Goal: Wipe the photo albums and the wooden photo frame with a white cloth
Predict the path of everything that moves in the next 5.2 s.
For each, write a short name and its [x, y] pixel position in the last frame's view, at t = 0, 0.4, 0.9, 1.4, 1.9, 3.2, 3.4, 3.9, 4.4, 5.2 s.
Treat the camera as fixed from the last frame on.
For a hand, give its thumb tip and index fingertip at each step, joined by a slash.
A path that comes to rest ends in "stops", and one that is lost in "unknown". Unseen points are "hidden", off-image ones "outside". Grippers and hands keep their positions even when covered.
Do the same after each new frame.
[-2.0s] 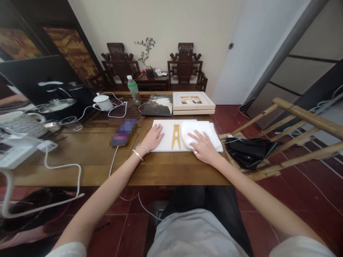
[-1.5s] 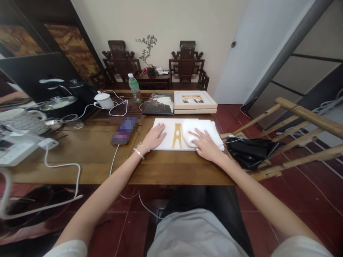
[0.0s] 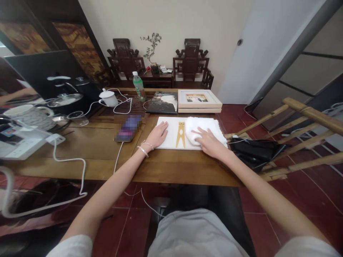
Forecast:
folded white cloth: [205, 132] [204, 136] [192, 133] [188, 123] [188, 142] [187, 123] [187, 137] [183, 122] [183, 139] [180, 115]
left hand: [167, 131]/[169, 125] [167, 131]/[170, 125] [166, 131]/[169, 125] [166, 131]/[169, 125] [165, 131]/[169, 124] [166, 131]/[170, 124] [166, 131]/[169, 125] [162, 122]/[165, 117] [166, 124]/[168, 120] [167, 131]/[170, 126]
right hand: [206, 144]/[194, 143] [206, 149]/[192, 148] [189, 146]/[176, 144] [185, 133]/[173, 132] [183, 155]/[173, 155] [184, 134]/[173, 132] [185, 150]/[173, 147] [177, 133]/[169, 131] [183, 149]/[171, 152] [171, 119]/[169, 122]

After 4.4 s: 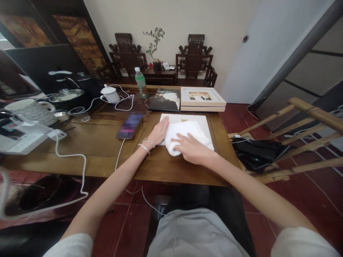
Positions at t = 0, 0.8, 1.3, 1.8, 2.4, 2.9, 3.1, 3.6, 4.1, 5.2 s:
folded white cloth: [186, 138] [182, 114] [210, 128] [209, 124] [211, 130] [210, 132] [204, 119] [200, 143] [194, 120] [189, 140]
left hand: [168, 122]/[170, 118] [169, 129]/[172, 124] stops
right hand: [186, 148]/[173, 151] [174, 117]/[172, 120] [211, 139]/[200, 138] [210, 133]/[201, 132] [212, 143]/[202, 142] [211, 143]/[200, 141] [201, 129]/[192, 125] [201, 158]/[186, 156] [189, 130]/[179, 127] [183, 154]/[173, 152]

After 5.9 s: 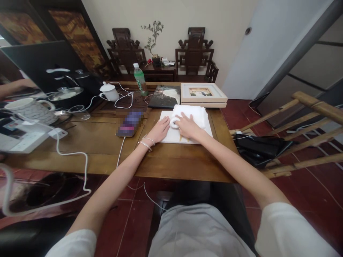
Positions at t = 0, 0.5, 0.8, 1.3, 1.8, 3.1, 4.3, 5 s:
folded white cloth: [188, 117] [190, 137] [190, 118] [183, 138] [184, 113] [212, 132] [210, 125] [215, 140]
left hand: [169, 126]/[172, 121] [168, 126]/[172, 120] [169, 124]/[172, 119] [164, 114]/[168, 111] [169, 125]/[173, 123] stops
right hand: [183, 127]/[174, 125] [185, 151]/[174, 148] [184, 128]/[175, 125] [181, 149]/[172, 153] [177, 117]/[172, 118] [215, 145]/[204, 145] [211, 135]/[202, 134] [215, 155]/[202, 154]

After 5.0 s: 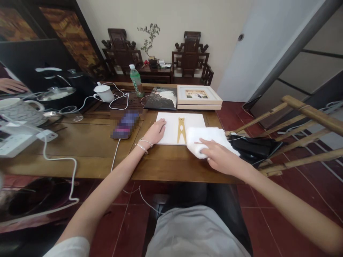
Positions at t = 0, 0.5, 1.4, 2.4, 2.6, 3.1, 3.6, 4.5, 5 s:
folded white cloth: [210, 141] [193, 122] [186, 122] [184, 126] [185, 140] [185, 119] [177, 140] [177, 114] [206, 117]
left hand: [164, 127]/[168, 124] [165, 128]/[168, 122] [165, 128]/[169, 122] [164, 128]/[168, 122] [165, 127]/[168, 122] [165, 127]/[169, 122] [157, 115]/[162, 114] [164, 127]/[169, 125] [164, 128]/[169, 125]
right hand: [211, 156]/[198, 156] [189, 134]/[178, 132] [180, 134]/[170, 131] [179, 140]/[168, 137] [180, 155]/[168, 153] [178, 130]/[169, 126] [176, 152]/[167, 157] [169, 116]/[166, 119] [206, 124]/[199, 126]

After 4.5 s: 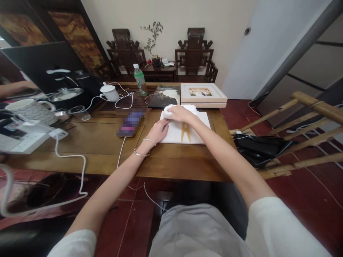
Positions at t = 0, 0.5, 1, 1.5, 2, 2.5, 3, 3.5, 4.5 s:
folded white cloth: [181, 112] [211, 115] [215, 131] [208, 113] [215, 137] [206, 111] [215, 135] [201, 117] [192, 117]
right hand: [173, 114]/[170, 118] [210, 122]/[203, 125] [218, 144]/[207, 145] [210, 122]/[203, 124] [218, 150]/[209, 152] [207, 117]/[200, 117] [216, 148]/[208, 149] [198, 129]/[187, 124] [188, 128]/[176, 126]

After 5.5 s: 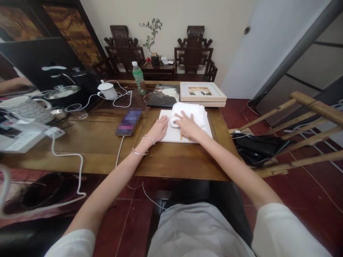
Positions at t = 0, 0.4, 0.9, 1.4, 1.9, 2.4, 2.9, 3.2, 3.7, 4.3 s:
folded white cloth: [188, 116] [188, 136] [189, 115] [180, 136] [184, 113] [183, 109] [206, 116] [213, 136] [203, 111] [210, 134]
left hand: [167, 125]/[171, 119] [166, 125]/[170, 119] [166, 122]/[170, 117] [158, 111]/[164, 109] [167, 125]/[173, 122] stops
right hand: [184, 126]/[173, 124] [185, 151]/[173, 150] [182, 126]/[173, 123] [177, 150]/[166, 152] [176, 118]/[171, 119] [177, 110]/[174, 113] [207, 124]/[199, 125] [215, 150]/[204, 149] [205, 117]/[196, 117] [215, 147]/[204, 149]

